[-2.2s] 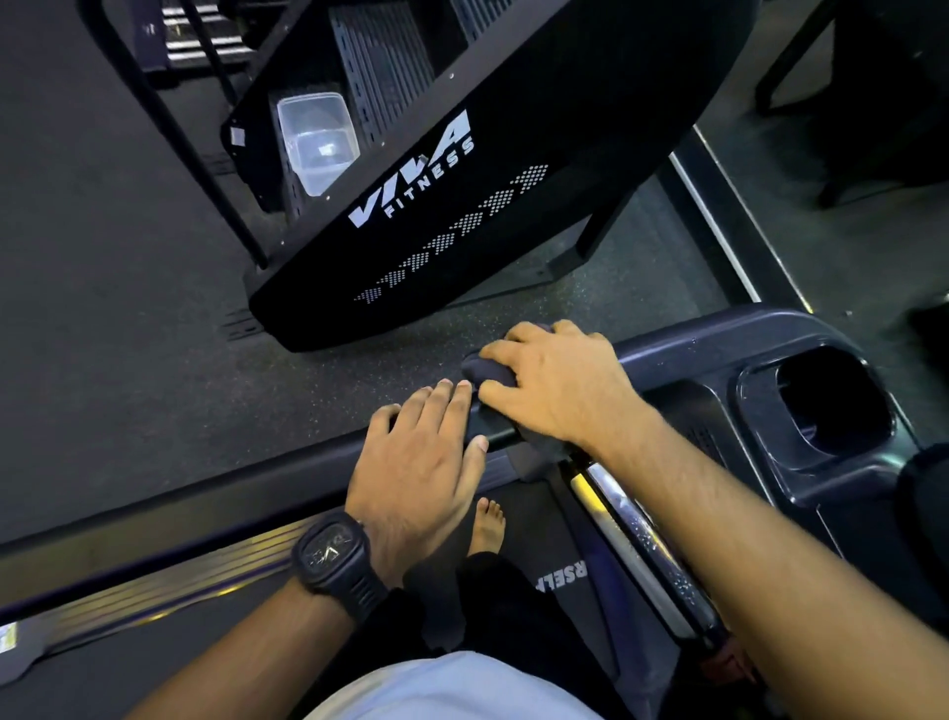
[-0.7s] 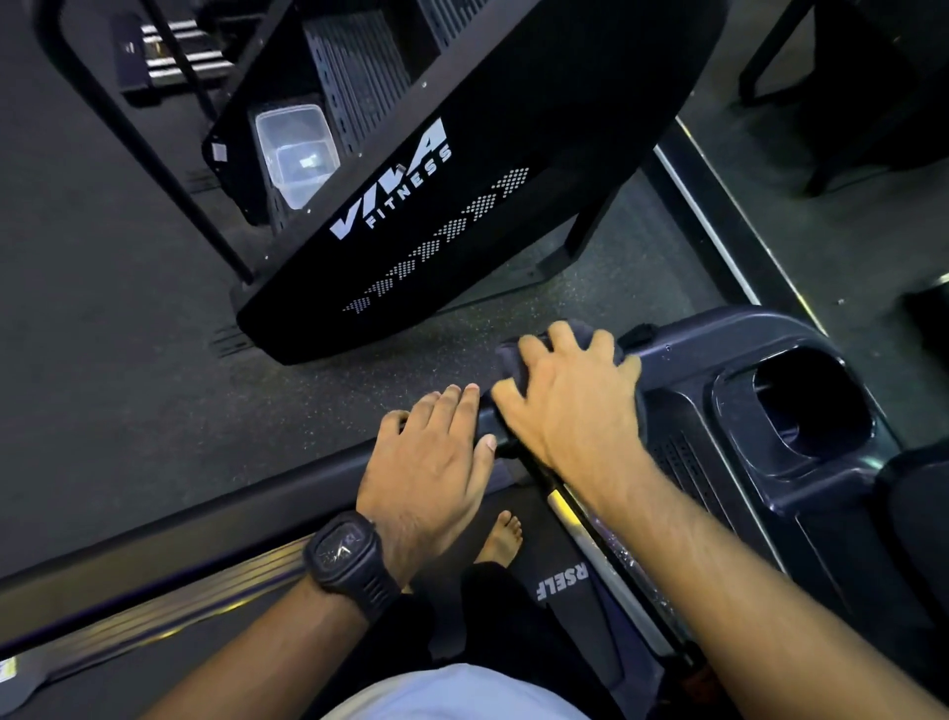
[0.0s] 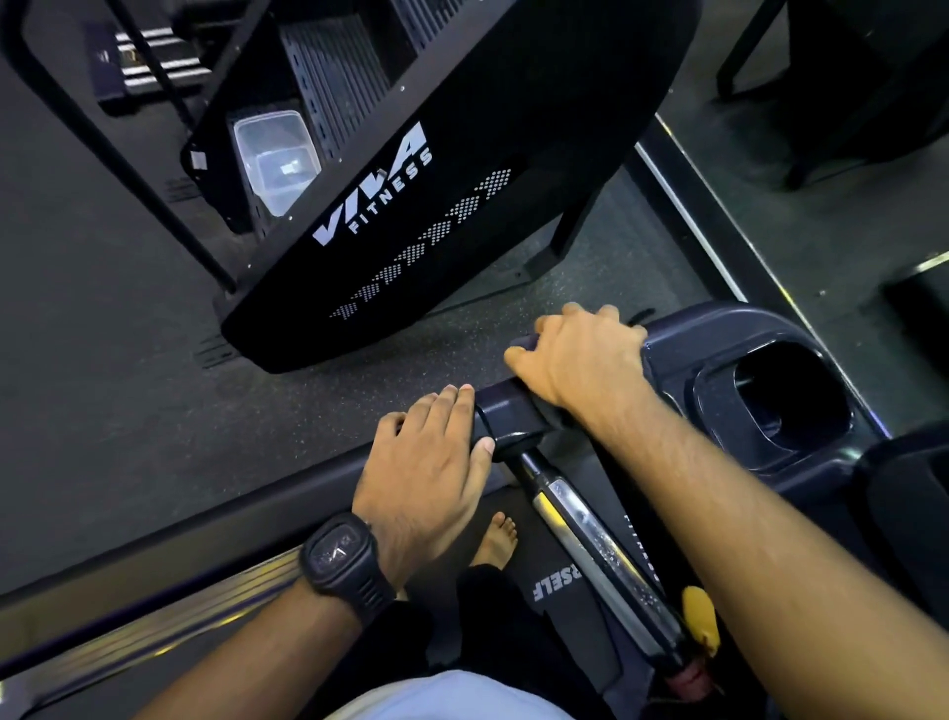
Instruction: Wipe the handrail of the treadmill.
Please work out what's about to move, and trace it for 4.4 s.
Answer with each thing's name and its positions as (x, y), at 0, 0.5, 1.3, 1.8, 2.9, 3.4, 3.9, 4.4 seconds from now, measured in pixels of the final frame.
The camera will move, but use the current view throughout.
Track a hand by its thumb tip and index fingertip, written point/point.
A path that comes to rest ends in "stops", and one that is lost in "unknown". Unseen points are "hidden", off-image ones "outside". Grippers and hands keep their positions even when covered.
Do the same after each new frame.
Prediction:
dark gray cloth: (583, 356) (583, 352) (615, 349) (601, 354) (677, 332) (670, 333) (670, 332) (682, 325)
left hand: (482, 436)/(458, 395) (503, 426)/(482, 385) (523, 417)/(502, 372) (542, 414)/(522, 365) (567, 404)/(547, 360) (572, 401)/(552, 356) (587, 394)/(572, 344) (596, 389)/(582, 340)
right hand: (518, 344)/(549, 341) (519, 351)/(548, 341) (554, 343)/(582, 334) (544, 339)/(563, 337) (607, 320)/(641, 316) (599, 323)/(623, 319) (600, 313)/(620, 310) (625, 301)/(643, 299)

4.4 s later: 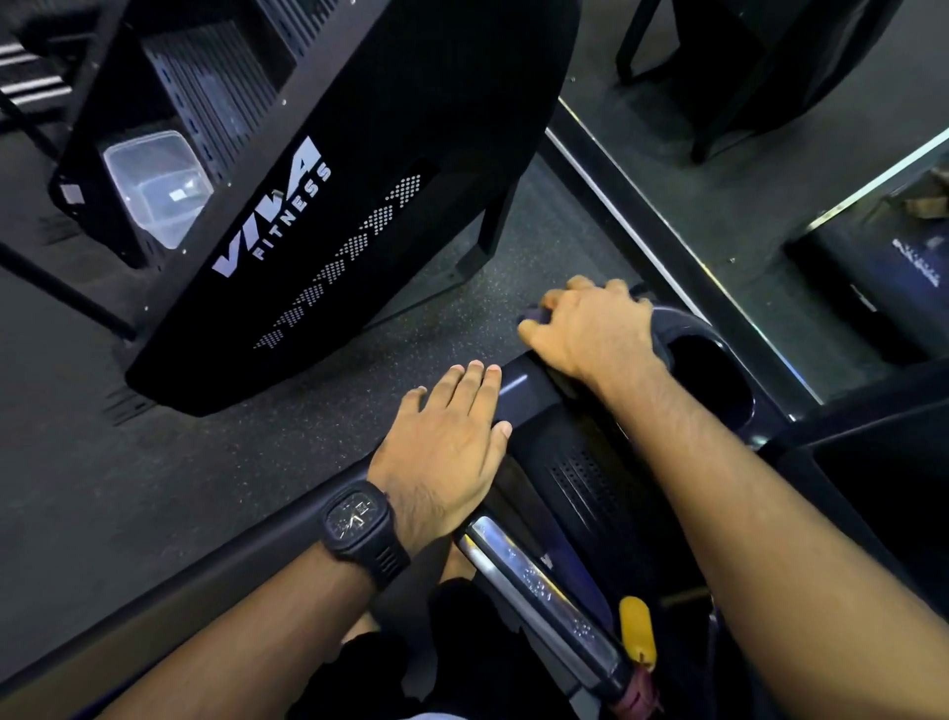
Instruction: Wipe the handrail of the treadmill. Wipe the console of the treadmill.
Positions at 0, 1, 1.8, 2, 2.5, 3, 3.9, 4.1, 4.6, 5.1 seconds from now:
dark gray cloth: (590, 333) (631, 350) (604, 475) (615, 476) (646, 531) (604, 495) (626, 508) (599, 466) (552, 452) (546, 457)
left hand: (505, 419)/(491, 364) (509, 419)/(513, 362) (478, 439)/(502, 372) (479, 439)/(503, 371) (483, 445)/(504, 374) (476, 446)/(506, 375) (473, 447)/(505, 379) (474, 449)/(507, 378) (464, 451)/(499, 381) (461, 451)/(497, 380)
right hand: (530, 317)/(551, 309) (577, 344)/(644, 312) (573, 519)/(557, 447) (573, 519)/(549, 444) (622, 576)/(564, 528) (577, 524)/(523, 476) (590, 545)/(538, 497) (569, 504)/(558, 425) (559, 470)/(489, 447) (552, 488)/(487, 466)

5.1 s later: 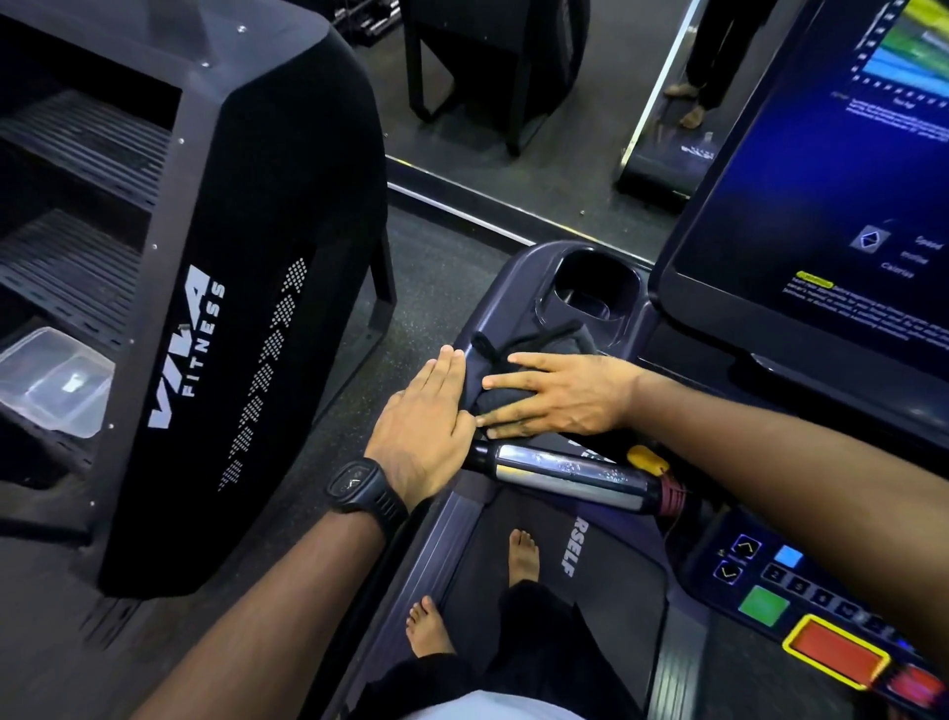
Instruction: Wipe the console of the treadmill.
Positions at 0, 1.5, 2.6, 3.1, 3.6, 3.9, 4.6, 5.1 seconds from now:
dark gray cloth: (522, 386) (618, 396) (541, 332) (556, 286) (558, 307) (590, 310) (623, 284) (617, 276)
left hand: (459, 407)/(457, 347) (466, 400)/(469, 338) (491, 376)/(486, 318) (505, 357)/(492, 304) (507, 349)/(494, 297) (504, 348)/(494, 294) (510, 340)/(497, 292) (511, 341)/(496, 293)
right hand: (539, 406)/(485, 418) (618, 429)/(561, 388) (535, 307)/(571, 281) (549, 274)/(580, 268) (564, 300)/(566, 294) (585, 314)/(588, 286) (582, 297)/(579, 295) (577, 282)/(580, 289)

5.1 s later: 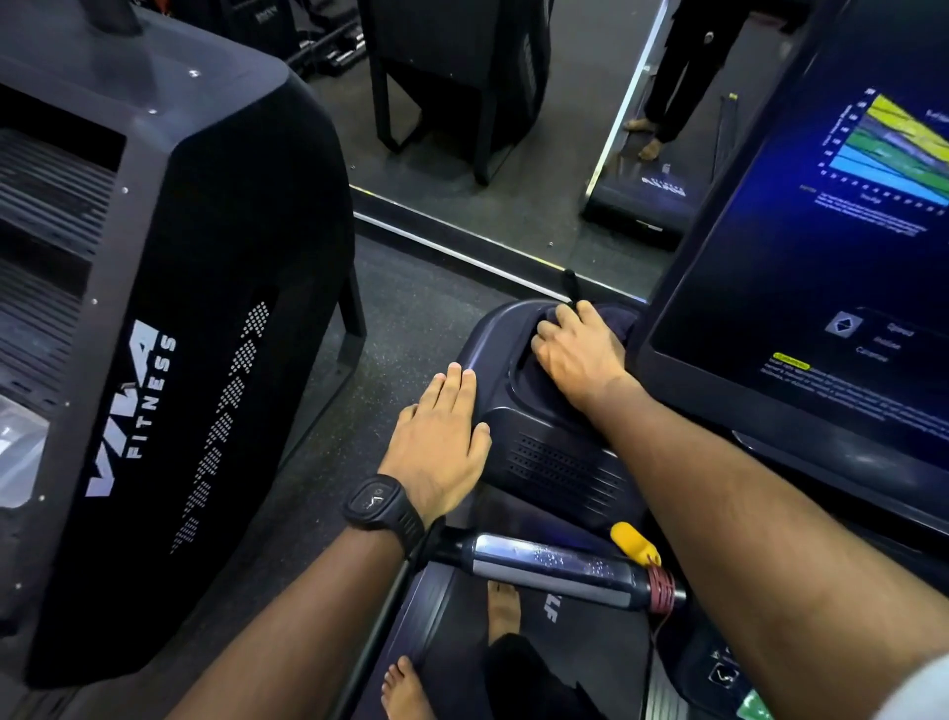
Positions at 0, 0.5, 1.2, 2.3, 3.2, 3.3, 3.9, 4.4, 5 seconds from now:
dark gray cloth: (590, 338) (602, 336) (598, 330) (543, 335) (604, 337) (610, 340) (597, 340) (556, 348) (526, 358)
right hand: (549, 345)/(553, 350) (562, 371)/(567, 350) (571, 360)/(559, 316) (541, 358)/(543, 331) (555, 365)/(552, 355) (563, 378)/(564, 364) (574, 382)/(559, 335) (551, 345)/(558, 314) (514, 362)/(532, 308)

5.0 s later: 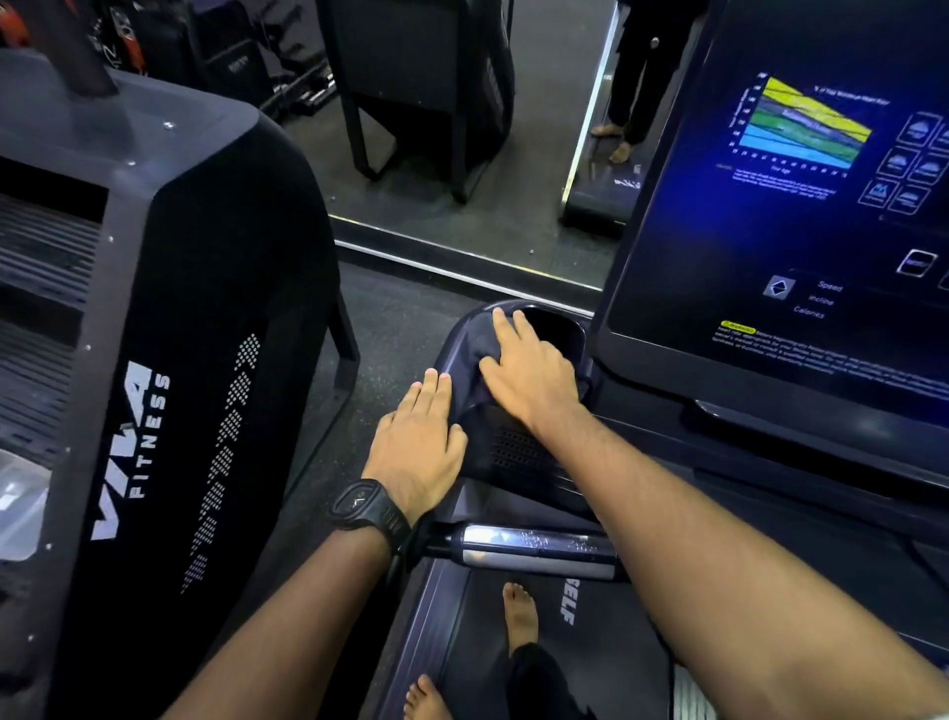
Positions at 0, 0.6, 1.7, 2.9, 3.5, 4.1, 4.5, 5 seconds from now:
dark gray cloth: (501, 356) (518, 395) (545, 435) (509, 516) (504, 528) (510, 526) (520, 533) (535, 523)
left hand: (454, 422)/(441, 367) (451, 433)/(439, 373) (443, 458)/(437, 394) (415, 507)/(425, 441) (416, 515)/(424, 448) (416, 527)/(420, 458) stops
right hand: (489, 361)/(502, 308) (506, 421)/(477, 359) (534, 476)/(483, 448) (444, 516)/(469, 463) (442, 564)/(478, 517) (463, 532)/(499, 515) (475, 560)/(511, 525) (488, 509)/(522, 500)

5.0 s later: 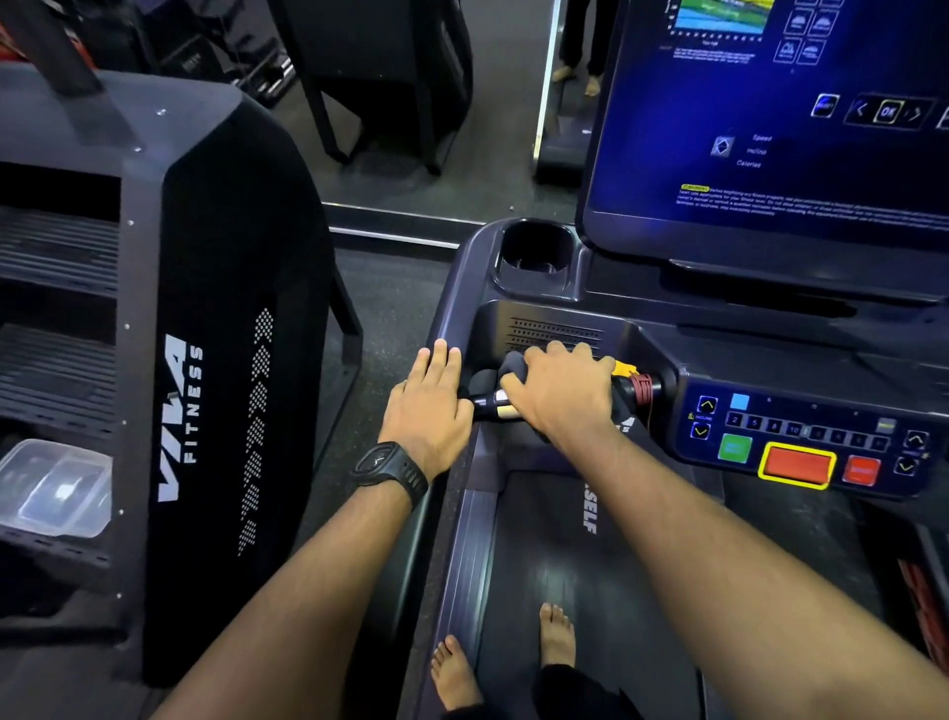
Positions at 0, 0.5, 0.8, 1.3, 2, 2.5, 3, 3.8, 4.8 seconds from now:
dark gray cloth: (552, 380) (559, 383) (569, 381) (566, 382) (520, 385) (513, 382) (522, 387) (545, 377) (566, 383)
right hand: (512, 372)/(538, 368) (530, 402)/(555, 384) (544, 396)/(570, 384) (529, 391)/(556, 364) (473, 434)/(495, 374) (462, 392)/(496, 371) (483, 421)/(510, 386) (512, 376)/(538, 367) (537, 414)/(561, 365)

